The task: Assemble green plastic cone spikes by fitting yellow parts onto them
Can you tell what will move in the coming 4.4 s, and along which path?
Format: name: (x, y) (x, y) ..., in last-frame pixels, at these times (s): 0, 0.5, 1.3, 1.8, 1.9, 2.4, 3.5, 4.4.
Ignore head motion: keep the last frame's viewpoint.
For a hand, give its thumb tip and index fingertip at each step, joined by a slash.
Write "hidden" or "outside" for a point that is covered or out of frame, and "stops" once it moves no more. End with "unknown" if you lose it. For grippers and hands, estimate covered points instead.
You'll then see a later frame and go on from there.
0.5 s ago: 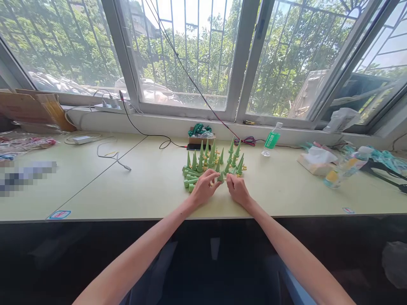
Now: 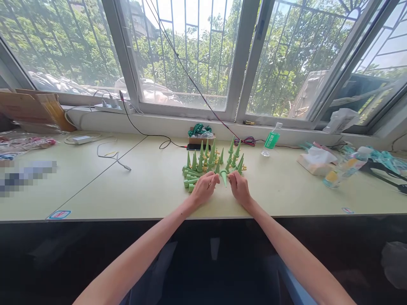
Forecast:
left hand: (218, 176)/(219, 185) (222, 179)/(220, 182) (223, 183)/(221, 180) (221, 182)/(222, 174) (220, 181)/(220, 176) (217, 175)/(218, 192) (223, 185)/(219, 184) (221, 183)/(222, 178)

